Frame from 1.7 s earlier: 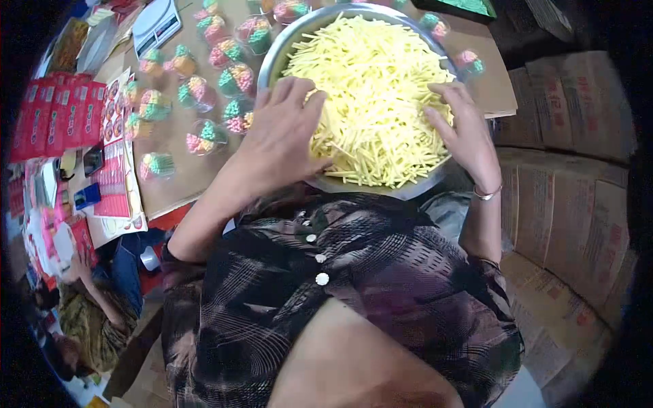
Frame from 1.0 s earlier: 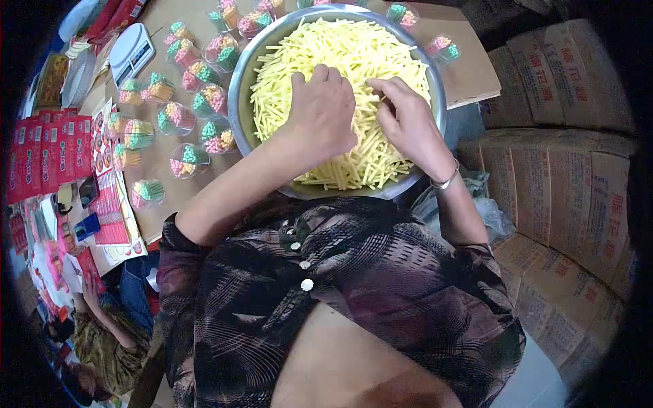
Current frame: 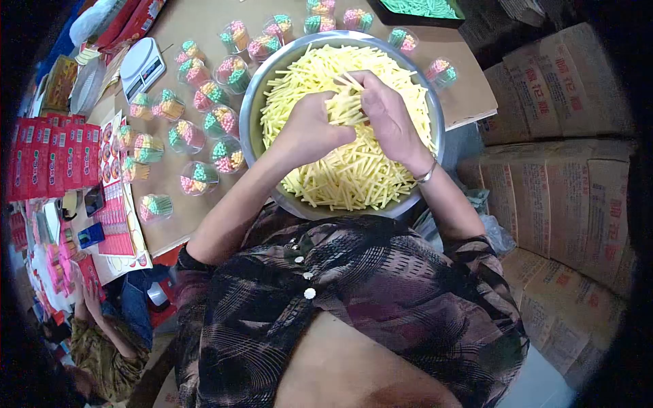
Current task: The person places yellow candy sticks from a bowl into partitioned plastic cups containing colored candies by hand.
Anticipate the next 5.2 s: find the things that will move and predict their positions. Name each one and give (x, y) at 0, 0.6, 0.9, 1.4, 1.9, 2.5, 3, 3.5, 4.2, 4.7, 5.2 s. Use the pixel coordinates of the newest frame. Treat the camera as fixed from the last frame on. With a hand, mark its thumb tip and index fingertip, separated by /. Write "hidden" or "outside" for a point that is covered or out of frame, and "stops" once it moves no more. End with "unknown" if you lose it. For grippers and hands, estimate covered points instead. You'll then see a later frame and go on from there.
clear partitioned cup of colored candy sticks: (168, 105) (168, 105) (168, 105) (168, 105) (168, 105) (168, 105) (168, 105) (180, 100) (214, 89) (297, 105) (295, 110)
bunch of yellow candy sticks: (347, 104) (372, 91) (363, 88) (345, 95) (322, 86) (335, 83) (339, 86) (344, 89) (321, 85) (306, 68) (305, 80)
left hand: (350, 135)/(345, 125) (354, 126)/(334, 78) (353, 105)/(335, 78) (344, 90)/(339, 73) (315, 77)/(319, 81) (302, 77)/(324, 58) (309, 97)/(293, 73) (181, 90)/(160, 88) (224, 102)/(195, 66) (306, 134)/(296, 68) (303, 139)/(301, 76)
right hand: (352, 97)/(346, 94) (367, 76)/(369, 79) (371, 71)/(372, 71) (366, 71)/(350, 81) (358, 72)/(354, 72) (324, 83)/(325, 94) (293, 68)/(295, 86) (324, 69)/(335, 84) (300, 63)/(315, 75) (284, 57)/(300, 62) (291, 70)/(306, 68)

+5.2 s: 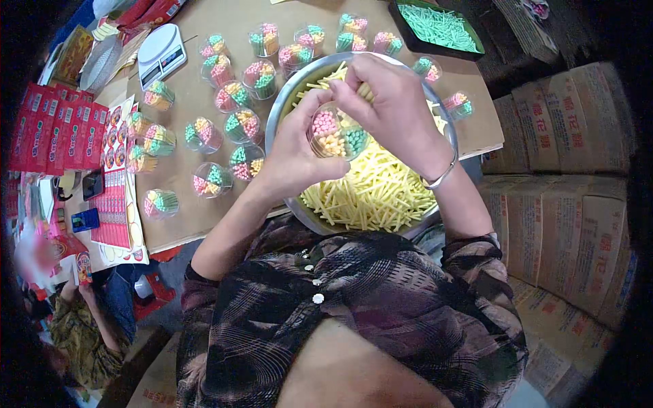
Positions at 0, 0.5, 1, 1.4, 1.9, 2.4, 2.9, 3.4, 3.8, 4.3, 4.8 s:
clear partitioned cup of colored candy sticks: (338, 132) (338, 133) (340, 134) (189, 78) (179, 101) stops
bunch of yellow candy sticks: (353, 105) (349, 111) (346, 117) hidden hidden hidden hidden hidden hidden hidden hidden
bunch of yellow candy sticks: hidden hidden hidden hidden hidden hidden hidden (381, 131) (389, 132) (384, 135) (398, 130)
left hand: (342, 161)/(345, 98) (344, 162)/(343, 104) (346, 160)/(341, 105) (204, 85)/(178, 74) (314, 166)/(297, 131) (357, 176)/(334, 147) (359, 160)/(341, 143) (381, 155)/(374, 142) (377, 158)/(370, 143) (371, 161)/(375, 111) (398, 156)/(391, 103)
right hand: (341, 92)/(356, 93) (334, 100)/(330, 82) (359, 112)/(355, 108) (402, 109)/(402, 111) (426, 117)/(427, 118) (396, 133)/(396, 121) (405, 131)/(400, 121) (413, 123)/(386, 116) (392, 123)/(382, 113) (377, 126)/(376, 121) (399, 112)/(397, 110)

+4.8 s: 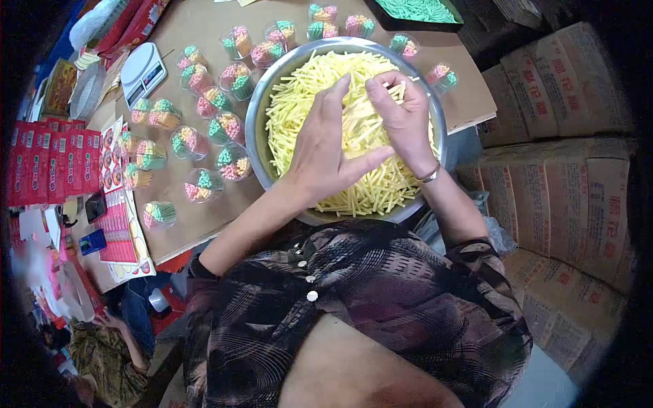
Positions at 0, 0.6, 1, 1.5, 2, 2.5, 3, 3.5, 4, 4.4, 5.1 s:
clear partitioned cup of colored candy sticks: (203, 186) (203, 186) (203, 186) (203, 186) (203, 186) (203, 186) (198, 182) (209, 170) (324, 132) (324, 134) (335, 133)
bunch of yellow candy sticks: (371, 107) (343, 103) (342, 102) (370, 105) (361, 102) (352, 98) (349, 95) (347, 95) (345, 95) (341, 104) (344, 102)
left hand: (374, 134)/(355, 80) (339, 92)/(336, 100) (335, 91)/(337, 99) (337, 98)/(343, 106) (362, 117)/(346, 114) (282, 130)/(253, 107) (216, 178)/(173, 180) (234, 177)/(185, 160) (331, 156)/(307, 103) (333, 162)/(312, 109) (336, 157)/(321, 104)
right hand: (369, 89)/(367, 87) (372, 89)/(361, 81) (355, 94)/(340, 89) (346, 95)/(348, 101) (338, 96)/(329, 95) (350, 74)/(347, 82) (333, 76)/(339, 89) unknown

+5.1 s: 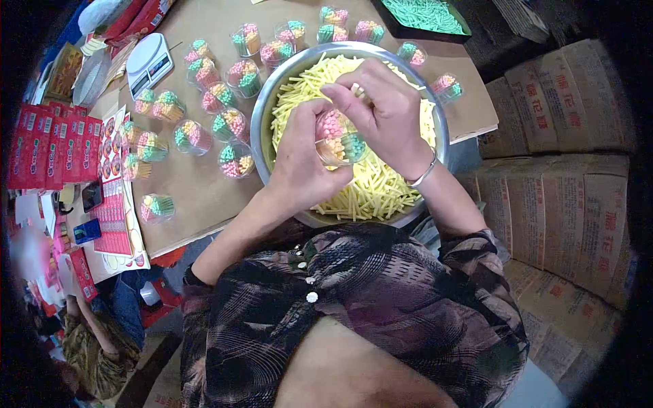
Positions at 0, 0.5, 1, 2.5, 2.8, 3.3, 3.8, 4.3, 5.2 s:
clear partitioned cup of colored candy sticks: (342, 137) (329, 129) (198, 191) (202, 191) (202, 191) (202, 191) (202, 191) (204, 182) (280, 131)
bunch of yellow candy sticks: (355, 107) (342, 113) hidden hidden hidden hidden hidden hidden hidden
bunch of yellow candy sticks: hidden hidden hidden (367, 120) (358, 108) (335, 116) (315, 126) (335, 133) (295, 112)
left hand: (341, 161)/(331, 108) (336, 155)/(317, 101) (214, 192)/(181, 183) (341, 132)/(341, 115) (356, 109)/(355, 106) (315, 102)/(318, 105) (296, 145)/(280, 125) (224, 186)/(185, 172) (297, 146)/(263, 95)
right hand: (326, 103)/(333, 94) (377, 94)/(375, 88) (390, 113)/(401, 121) (375, 119)/(369, 112) (360, 112)/(354, 102) (335, 119)/(329, 103) (336, 117)/(331, 104) (338, 130)/(337, 122) (312, 132)/(316, 124)

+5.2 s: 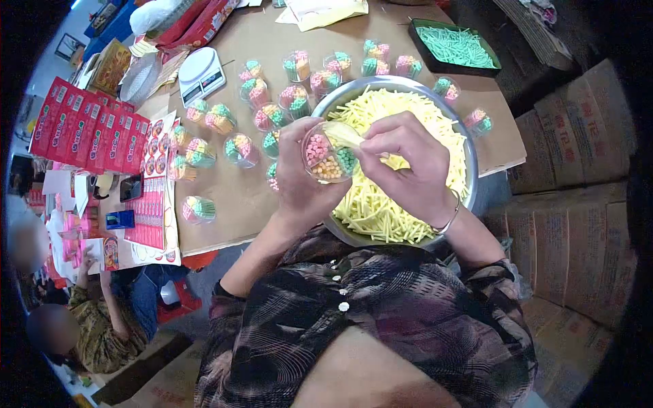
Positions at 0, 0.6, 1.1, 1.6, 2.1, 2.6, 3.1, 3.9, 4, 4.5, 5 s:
clear partitioned cup of colored candy sticks: (331, 152) (352, 160) (359, 164) (355, 163) (355, 167) (368, 162) (361, 158) (344, 148) (338, 149) (223, 190) (230, 191)
bunch of yellow candy sticks: (347, 136) (373, 141) (382, 144) (366, 149) (372, 146) (377, 143) (382, 140) (351, 136) (346, 136) hidden hidden
left hand: (344, 166)/(320, 119) (360, 180)/(345, 129) (369, 182)/(351, 132) (363, 180)/(350, 130) (363, 173)/(353, 132) (375, 179)/(364, 130) (374, 176)/(353, 124) (360, 172)/(337, 127) (355, 172)/(330, 127) (242, 196)/(209, 188) (192, 180)/(148, 151)
right hand: (360, 154)/(364, 147) (373, 149)/(367, 127) (405, 143)/(402, 125) (386, 154)/(373, 147) (377, 160)/(363, 153) (386, 154)/(361, 130) (388, 145)/(395, 107) (498, 333)/(494, 158) (552, 321)/(565, 165) (596, 231)/(568, 41) (579, 244)/(531, 20)

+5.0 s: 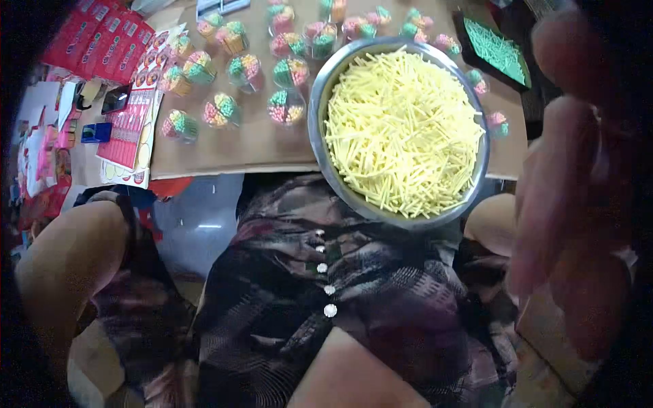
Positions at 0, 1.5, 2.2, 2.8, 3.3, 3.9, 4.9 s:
bunch of yellow candy sticks: hidden hidden hidden hidden (415, 107) (419, 108) (419, 123)
left hand: (192, 56)/(150, 16) outside (378, 158)/(367, 107) (385, 148)/(391, 111) (398, 132)/(417, 88) (415, 132)/(412, 65) (412, 143)/(393, 112)

